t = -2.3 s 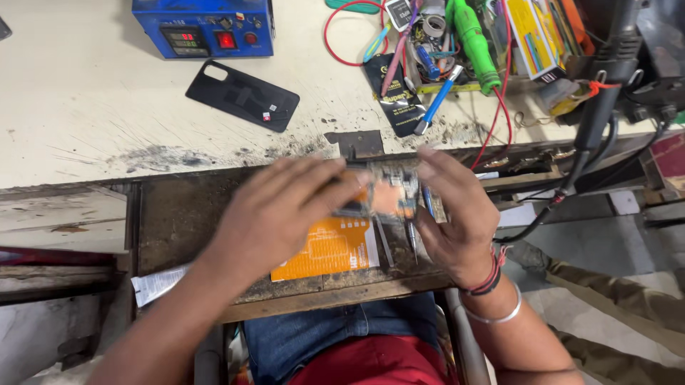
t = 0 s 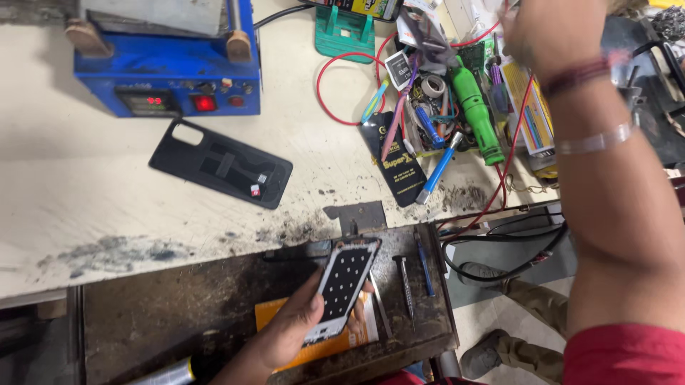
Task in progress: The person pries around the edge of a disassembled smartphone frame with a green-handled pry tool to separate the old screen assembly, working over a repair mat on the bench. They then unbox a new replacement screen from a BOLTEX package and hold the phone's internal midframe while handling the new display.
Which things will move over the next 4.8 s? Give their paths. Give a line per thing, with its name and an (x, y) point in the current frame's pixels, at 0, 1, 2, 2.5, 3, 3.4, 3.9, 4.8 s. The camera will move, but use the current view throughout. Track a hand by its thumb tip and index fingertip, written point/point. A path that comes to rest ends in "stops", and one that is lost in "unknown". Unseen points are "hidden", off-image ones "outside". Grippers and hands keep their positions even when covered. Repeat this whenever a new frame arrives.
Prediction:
smartphone frame with dotted black panel: (342, 287) (259, 265) (285, 346) (285, 357) (290, 367) (295, 370) (298, 374) (310, 380)
green-handled corded pry tool: (473, 107) (464, 301) (412, 350) (411, 351) (406, 352) (403, 353) (398, 353) (393, 355)
left hand: (316, 293)/(360, 272) (233, 291)/(275, 224) outside/(307, 304) outside/(303, 314) outside/(300, 320) outside/(299, 322) outside/(301, 328) outside/(310, 334)
right hand: (489, 50)/(509, 30) (453, 323)/(457, 272) (402, 361)/(403, 330) (402, 362)/(403, 329) (398, 365)/(400, 331) (395, 366)/(396, 333) (391, 367)/(393, 332) (387, 371)/(389, 334)

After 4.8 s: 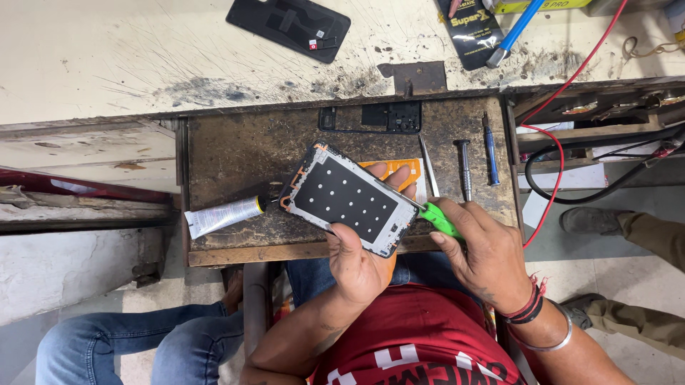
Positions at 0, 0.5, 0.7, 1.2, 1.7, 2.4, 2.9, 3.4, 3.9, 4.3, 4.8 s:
smartphone frame with dotted black panel: (349, 200) (353, 206) (354, 207) (362, 211) (366, 209) (373, 212) (377, 214) (382, 216) stops
green-handled corded pry tool: (442, 222) (441, 223) (440, 222) (439, 221) (438, 213) (438, 210) (439, 208) (441, 208) (441, 205) (444, 201) (445, 198)
left hand: (334, 230)/(354, 168) (347, 234)/(357, 175) (349, 236)/(357, 177) (356, 240)/(358, 182) (360, 236)/(365, 181) (368, 237)/(374, 188) (371, 240)/(381, 203) (372, 241)/(384, 208) (373, 236)/(386, 205) (374, 236)/(388, 203) (374, 232)/(387, 188)
right hand: (433, 234)/(438, 198) (432, 234)/(436, 199) (431, 234)/(436, 199) (430, 233)/(433, 197) (427, 226)/(431, 192) (428, 222)/(434, 188) (429, 220)/(432, 184) (431, 218)/(434, 183) (429, 217)/(434, 181) (433, 213)/(438, 176) (435, 210)/(441, 175)

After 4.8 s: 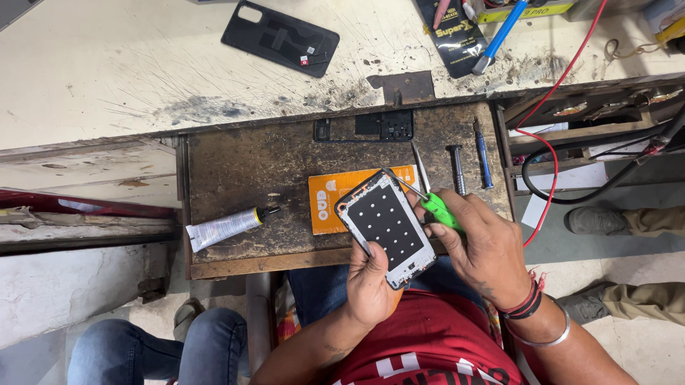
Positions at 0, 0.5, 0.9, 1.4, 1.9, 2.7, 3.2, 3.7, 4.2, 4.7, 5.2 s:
smartphone frame with dotted black panel: (385, 229) (385, 230) (381, 238) (376, 252) (376, 254) (380, 262) (385, 269) (388, 270) (386, 271) (401, 269) (404, 183)
green-handled corded pry tool: (443, 213) (457, 209) (473, 204) (485, 206) (485, 208) (473, 210) (473, 210) (472, 208) (471, 209) (450, 214) (507, 170)
left hand: (374, 246)/(386, 202) (368, 242)/(389, 200) (362, 241)/(389, 206) (352, 249)/(386, 222) (350, 251)/(386, 230) (365, 256)/(396, 237) (369, 261)/(399, 243) (374, 265)/(403, 245) (376, 265)/(402, 246) (392, 264)/(413, 248) (372, 235)/(390, 190)
right hand: (433, 224)/(439, 190) (446, 219)/(452, 184) (464, 216)/(466, 181) (479, 219)/(476, 187) (480, 221)/(475, 191) (468, 225)/(458, 190) (470, 226)/(457, 190) (468, 226)/(456, 189) (468, 230)/(454, 191) (439, 249)/(431, 212) (469, 180)/(482, 152)

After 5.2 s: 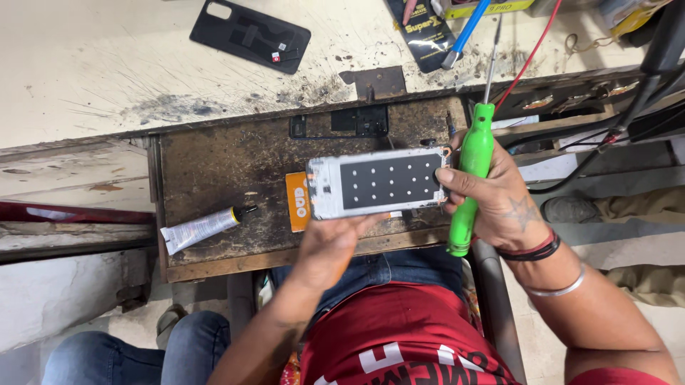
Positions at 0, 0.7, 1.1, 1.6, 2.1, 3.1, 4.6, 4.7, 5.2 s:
smartphone frame with dotted black panel: (379, 183) (316, 185) (309, 190) (314, 197) (318, 201) (324, 206) (352, 216) (349, 214) (355, 216)
green-handled corded pry tool: (474, 166) (458, 202) (452, 207) (452, 208) (450, 208) (448, 210) (458, 215) (450, 223) (443, 222)
left hand: (351, 235)/(366, 189) (327, 205)/(335, 196) (322, 213)/(331, 202) (329, 220)/(337, 209) (334, 226)/(341, 213) (342, 230)/(352, 221) (366, 235)/(378, 230) (364, 233)/(375, 226) (369, 237)/(379, 230)
right hand: (440, 177)/(451, 150) (449, 215)/(452, 180) (440, 218)/(443, 186) (441, 218)/(444, 186) (438, 219)/(441, 187) (438, 221)/(439, 189) (448, 223)/(452, 196) (442, 231)/(445, 203) (434, 232)/(436, 203)

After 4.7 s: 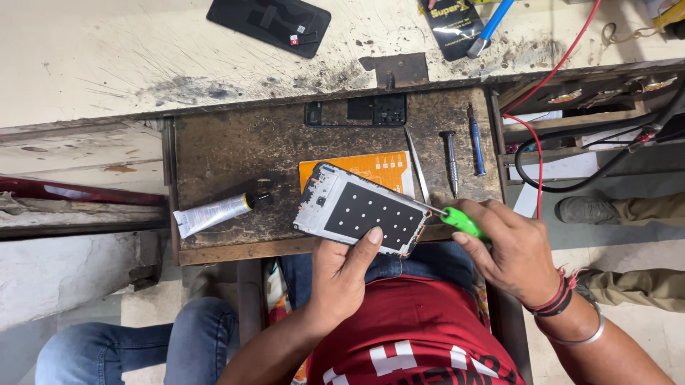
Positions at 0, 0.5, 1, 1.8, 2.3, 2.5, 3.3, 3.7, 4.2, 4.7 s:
smartphone frame with dotted black panel: (362, 211) (368, 213) (371, 215) (380, 221) (383, 220) (384, 220) (389, 225) (391, 226) (394, 230) (397, 233)
green-handled corded pry tool: (464, 224) (457, 223) (455, 222) (450, 222) (448, 219) (448, 219) (449, 219) (449, 217) (450, 214) (452, 210)
left hand: (377, 231)/(387, 224) (381, 235)/(391, 228) (388, 236)/(396, 231) (397, 241)/(403, 234) (398, 240)/(404, 234) (399, 241)/(405, 233) (402, 245)/(408, 240) (402, 247)/(408, 242) (404, 250)/(411, 243) (406, 254)/(411, 248)
right hand: (456, 232)/(460, 203) (447, 232)/(451, 203) (445, 231)/(449, 201) (440, 232)/(444, 202) (438, 230)/(443, 200) (438, 230)/(442, 199) (438, 230)/(441, 200) (440, 228)/(443, 197) (440, 224)/(444, 194) (440, 221)/(443, 190)

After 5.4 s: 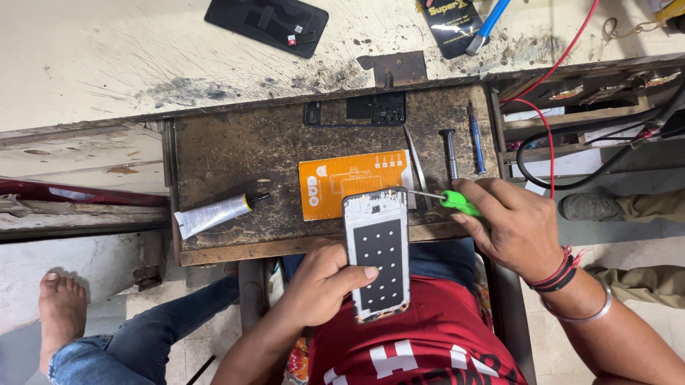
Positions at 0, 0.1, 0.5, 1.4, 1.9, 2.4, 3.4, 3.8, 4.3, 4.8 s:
smartphone frame with dotted black panel: (377, 255) (375, 258) (374, 265) (371, 269) (375, 275) (379, 276) (364, 195) (367, 187) (362, 182) (362, 182)
green-handled corded pry tool: (463, 204) (464, 205) (479, 194) (469, 216) (461, 215) (455, 213) (505, 199) (502, 201) (452, 266) (445, 299)
left hand: (374, 268)/(383, 268) (365, 271)/(375, 271) (359, 280)/(364, 284) (360, 278)/(359, 284) (363, 283)/(361, 287) (366, 283)/(366, 290) (352, 202)/(348, 189) (347, 171)/(347, 171) (399, 275)/(395, 255) (381, 320)/(366, 318)
right hand: (453, 216)/(459, 183) (453, 216)/(459, 182) (468, 205)/(473, 174) (460, 227)/(458, 196) (452, 226)/(448, 193) (447, 225)/(442, 193) (491, 203)/(498, 180) (486, 207)/(494, 184) (450, 284)/(435, 244) (446, 319)/(424, 279)

